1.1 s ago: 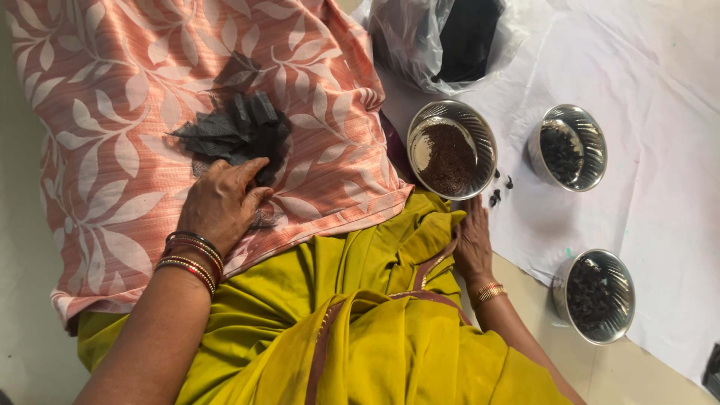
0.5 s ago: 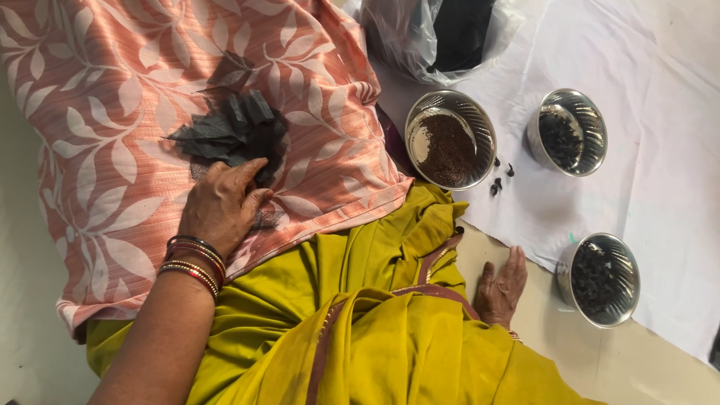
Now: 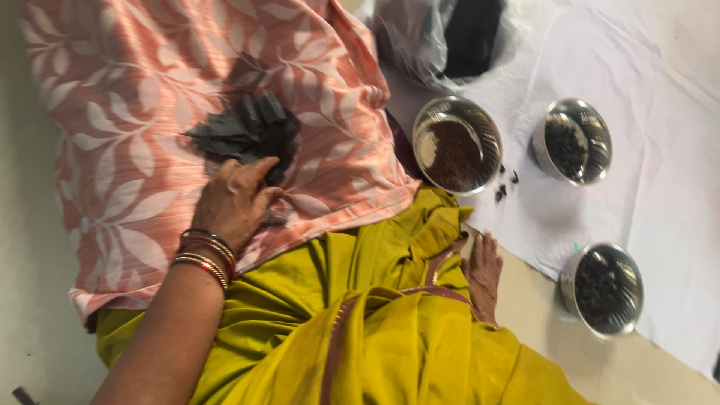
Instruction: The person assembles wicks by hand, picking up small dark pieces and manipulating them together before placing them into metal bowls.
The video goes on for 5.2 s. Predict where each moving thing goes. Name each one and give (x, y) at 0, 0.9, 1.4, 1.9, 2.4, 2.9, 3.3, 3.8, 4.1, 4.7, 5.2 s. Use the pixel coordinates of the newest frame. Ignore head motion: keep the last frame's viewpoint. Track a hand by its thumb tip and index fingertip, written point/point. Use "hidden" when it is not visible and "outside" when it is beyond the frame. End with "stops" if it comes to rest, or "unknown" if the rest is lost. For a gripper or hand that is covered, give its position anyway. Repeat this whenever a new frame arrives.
small black fabric square: hidden hidden (277, 159) (273, 176) (276, 176) (273, 173) (280, 175) (282, 179) stops
left hand: (279, 191)/(275, 160) (204, 147)/(205, 120) (230, 148)/(266, 175) (268, 168)/(283, 169) (270, 170)/(285, 164) (268, 177)/(280, 159) (272, 180)/(292, 168) (278, 180)/(294, 178) stops
right hand: (480, 265)/(491, 248) (289, 176)/(266, 162) (307, 147)/(305, 141) (378, 127)/(372, 113) (453, 186)/(460, 174) (467, 163)/(467, 155) (318, 156)/(312, 144) (267, 180)/(255, 174) (272, 180)/(259, 174) (282, 167)/(267, 160) (469, 164)/(472, 148)

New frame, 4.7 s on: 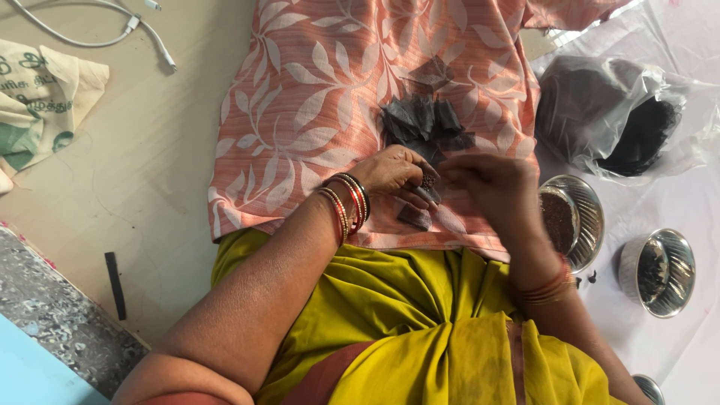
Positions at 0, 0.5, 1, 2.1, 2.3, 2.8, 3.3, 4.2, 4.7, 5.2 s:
left hand: (419, 183)/(438, 180) (417, 181)/(434, 180) (419, 184)/(438, 182) (421, 181)/(433, 181) (422, 180)/(437, 182) (419, 182)/(432, 183) (415, 183)/(421, 180) (415, 178)/(417, 175) (417, 186)/(420, 184) (420, 186)/(422, 186)
right hand: (457, 174)/(448, 162) (572, 244)/(581, 231) (566, 192)/(566, 174) (456, 195)/(457, 166) (454, 194)/(448, 177) (444, 195)/(442, 186) (439, 193)/(443, 180) (442, 191)/(448, 171) (439, 192)/(446, 163) (438, 192)/(444, 171)

